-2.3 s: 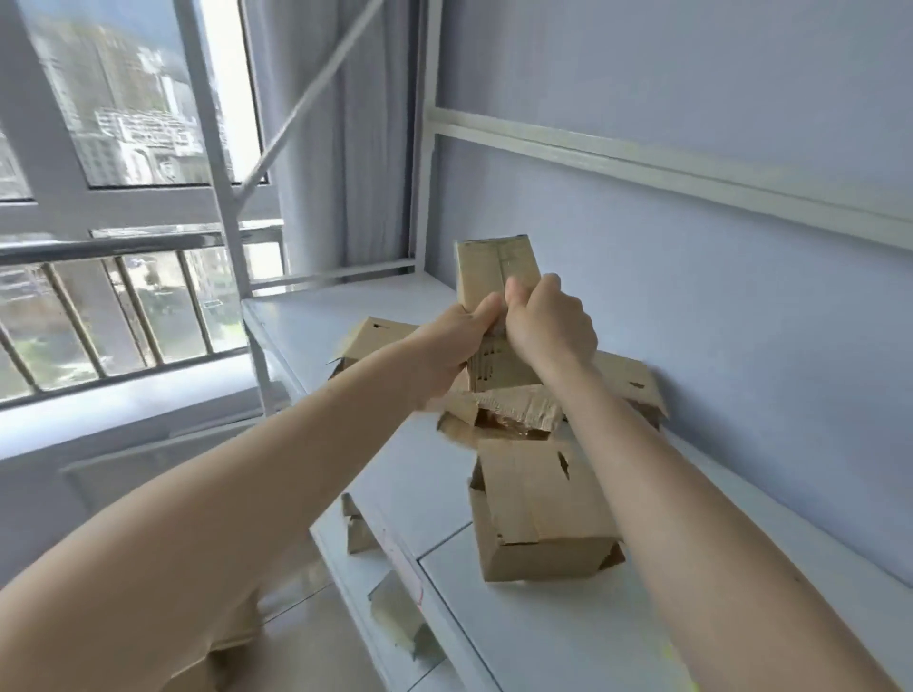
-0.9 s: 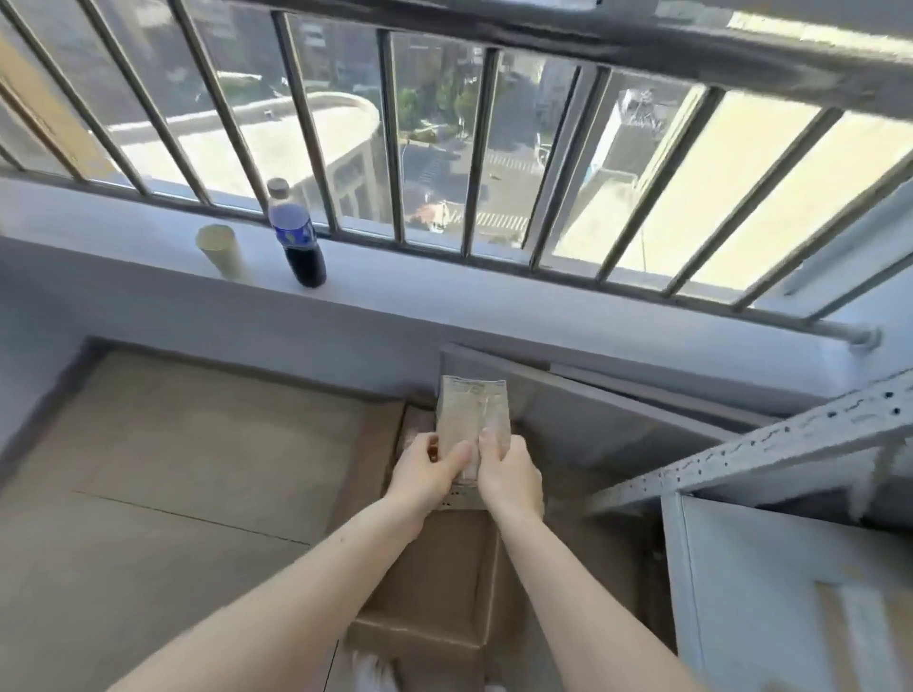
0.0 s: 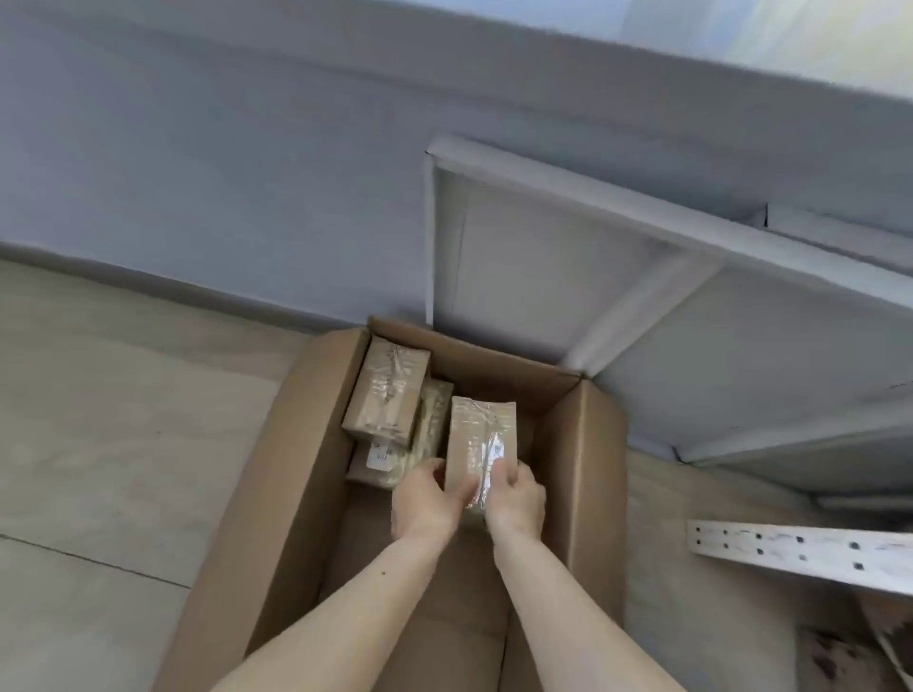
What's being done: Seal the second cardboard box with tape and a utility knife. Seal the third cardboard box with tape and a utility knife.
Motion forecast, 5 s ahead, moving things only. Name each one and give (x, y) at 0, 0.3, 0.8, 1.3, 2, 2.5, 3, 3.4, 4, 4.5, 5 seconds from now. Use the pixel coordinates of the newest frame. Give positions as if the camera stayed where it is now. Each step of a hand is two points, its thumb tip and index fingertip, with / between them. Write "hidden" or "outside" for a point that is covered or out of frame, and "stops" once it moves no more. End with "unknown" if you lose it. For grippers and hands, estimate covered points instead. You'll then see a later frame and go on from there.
small taped cardboard box: (481, 454) (474, 428) (475, 433) hidden hidden hidden hidden hidden hidden hidden hidden
left hand: (476, 472)/(447, 461) (454, 446)/(440, 425) (443, 460)/(431, 448) (607, 331)/(537, 337) unknown
right hand: (501, 463)/(497, 462) (485, 441)/(485, 450) (494, 458)/(504, 465) (700, 437)/(660, 442) unknown

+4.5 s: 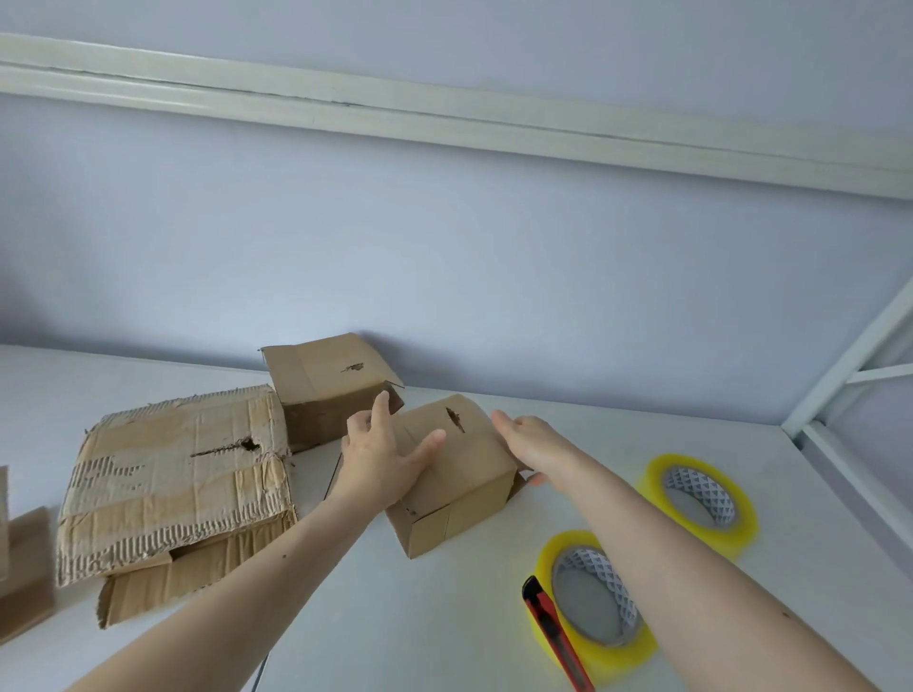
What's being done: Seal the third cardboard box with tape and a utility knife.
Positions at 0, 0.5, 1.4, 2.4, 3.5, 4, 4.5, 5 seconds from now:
small brown cardboard box with a tear: (445, 472) (448, 473) (464, 490) (466, 488) (467, 490) stops
left hand: (443, 429)/(385, 390) (441, 428)/(396, 395) (462, 416)/(452, 420) (463, 412)/(462, 412) (485, 440)/(464, 410) (473, 438)/(465, 406) (465, 430)/(419, 387) (438, 431)/(435, 450)
right hand: (500, 406)/(499, 439) (490, 411)/(492, 452) (478, 416)/(478, 425) (485, 427)/(483, 412) (487, 439)/(499, 415) (486, 440)/(489, 418) (505, 423)/(517, 415) (506, 425)/(513, 466)

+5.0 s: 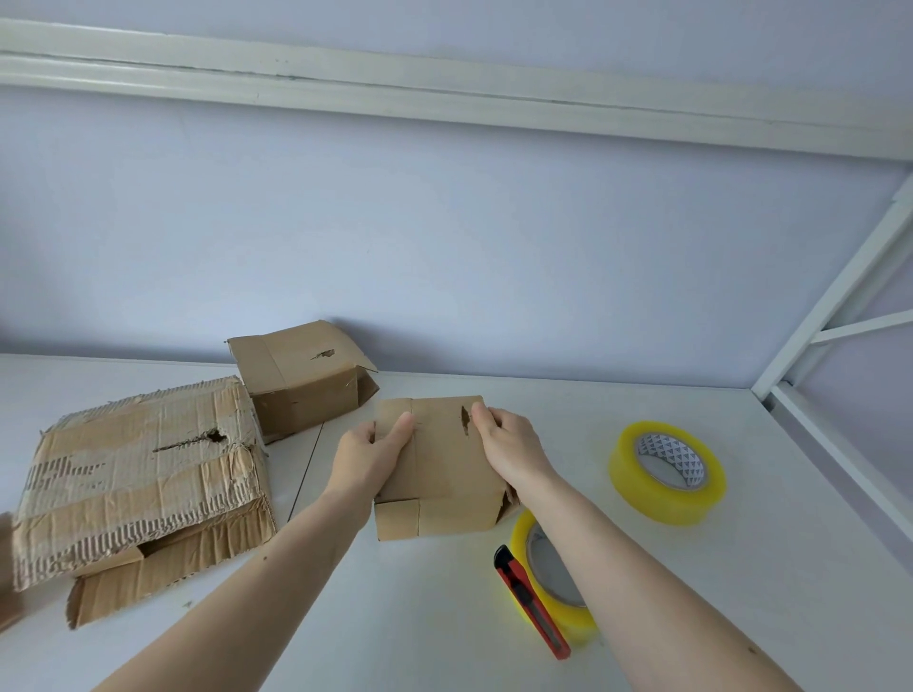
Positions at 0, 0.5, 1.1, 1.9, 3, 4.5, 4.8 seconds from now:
yellow tape roll: (558, 568) (558, 568) (558, 568) (567, 576) (464, 430) (432, 538) (410, 591)
red and black utility knife: (531, 601) (531, 601) (531, 601) (531, 601) (510, 376) (453, 338) (434, 345)
left hand: (410, 411)/(410, 431) (411, 404)/(391, 373) (414, 435)/(372, 430) (394, 415)/(350, 418) (409, 336)/(500, 390) (463, 455)/(457, 455) (442, 490)/(447, 522)
right hand: (480, 402)/(487, 442) (488, 389)/(495, 400) (491, 390)/(509, 396) (487, 535)/(540, 553) (588, 287)/(550, 320) (454, 323)/(468, 347) (437, 334)/(462, 362)

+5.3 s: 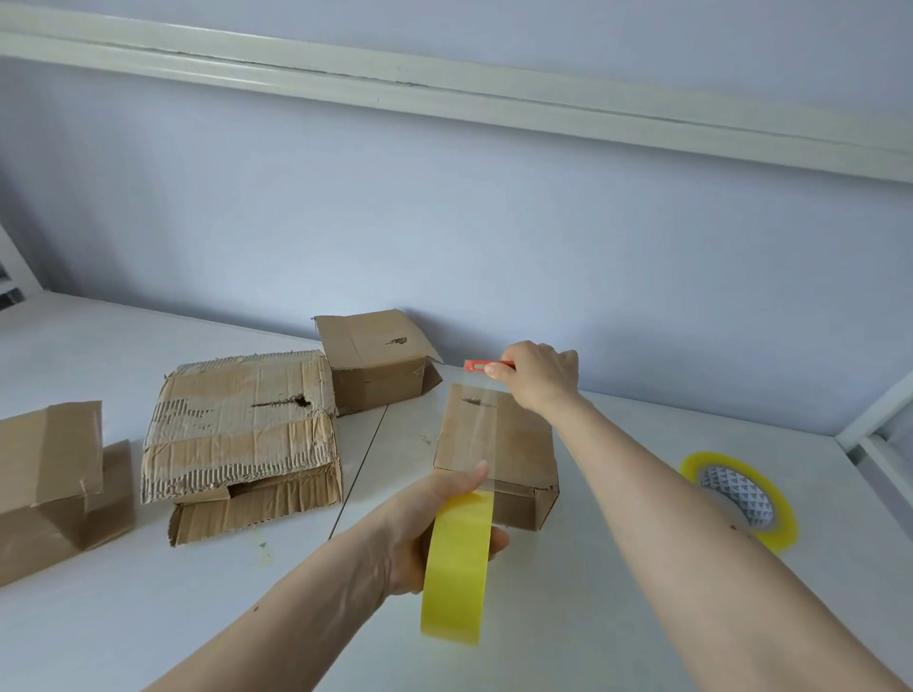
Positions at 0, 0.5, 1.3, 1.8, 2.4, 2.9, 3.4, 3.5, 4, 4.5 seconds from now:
yellow tape roll: (458, 565) (455, 567) (449, 569) (446, 570) (439, 560) stops
red and black utility knife: (494, 367) (492, 373) (495, 375) (495, 375) (471, 367) (465, 355) (471, 359) (470, 359) (483, 351) (470, 386)
left hand: (499, 474)/(493, 512) (495, 475)/(488, 511) (494, 483)/(479, 514) (496, 476)/(481, 520) (469, 453)/(478, 519) (476, 461)/(482, 528) (479, 461)/(480, 523) stops
right hand: (492, 358)/(515, 379) (490, 366)/(507, 382) (483, 376)/(517, 385) (474, 375)/(516, 389) (471, 366)/(477, 375) (455, 366)/(472, 388) (457, 373)/(464, 382) (454, 372)/(462, 377) (461, 352)/(488, 375) (451, 384)/(474, 398)

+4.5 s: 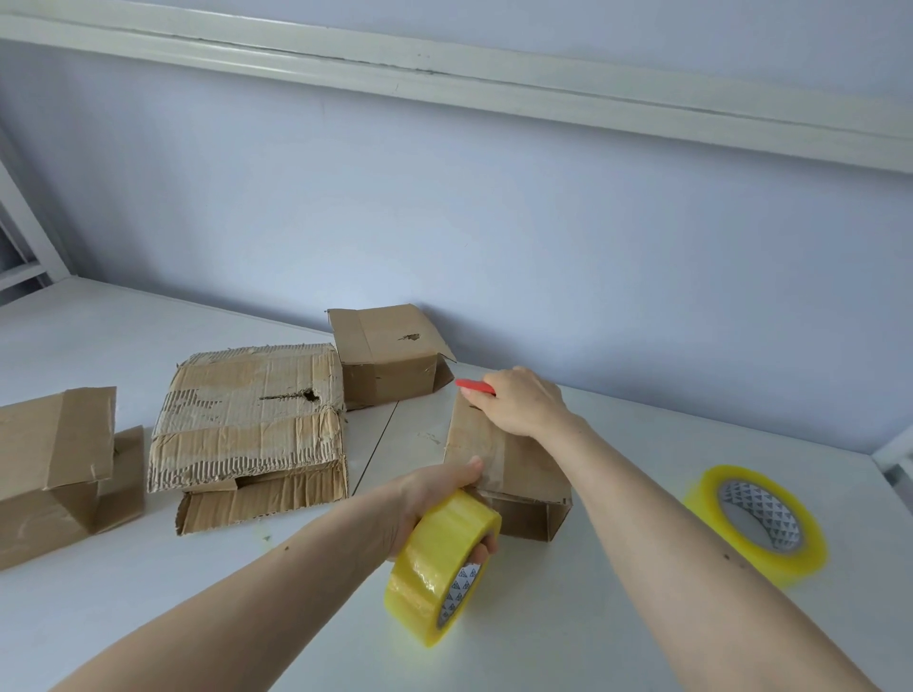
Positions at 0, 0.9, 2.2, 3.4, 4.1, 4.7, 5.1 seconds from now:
yellow tape roll: (442, 566) (444, 576) (445, 583) (447, 582) (443, 584) (448, 591) (479, 570)
red and black utility knife: (481, 388) (604, 473) (614, 423) (526, 521) (473, 429) (495, 418) (512, 497)
left hand: (487, 461)/(488, 526) (501, 513)/(493, 537) (492, 536)/(432, 493) (493, 539)/(467, 471) (489, 539)/(464, 506) (510, 579)/(476, 497) (528, 572)/(498, 470)
right hand: (463, 384)/(486, 399) (457, 403)/(474, 376) (616, 434)/(621, 429) (566, 484)/(574, 499) (453, 447)/(495, 424) (500, 409)/(502, 421) (515, 439)/(519, 488)

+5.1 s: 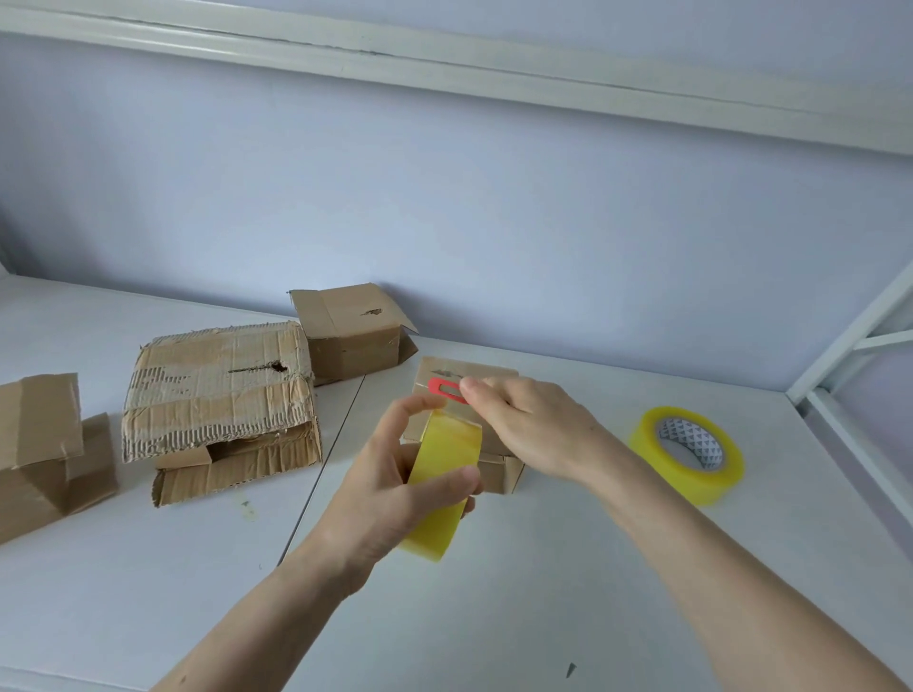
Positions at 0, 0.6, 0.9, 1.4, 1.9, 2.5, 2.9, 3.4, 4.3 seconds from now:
yellow tape roll: (442, 485) (455, 487) (464, 480) (521, 475) (604, 414) (611, 473) (572, 460) stops
red and black utility knife: (456, 390) (481, 411) (486, 402) (563, 416) (642, 360) (572, 456) (496, 414) stops
left hand: (483, 478)/(455, 404) (495, 489)/(438, 427) (504, 501)/(429, 454) (565, 503)/(494, 461) (587, 460)/(536, 426) (437, 356)/(426, 329) (438, 388)/(435, 359) (416, 376)/(431, 369) (428, 375)/(436, 372)
right hand: (469, 379)/(477, 425) (467, 401)/(488, 428) (483, 401)/(503, 428) (520, 412)/(531, 432) (618, 384)/(634, 356) (570, 473)/(580, 417) (529, 361)/(536, 362) (443, 370)/(441, 372) (434, 426)/(448, 356)

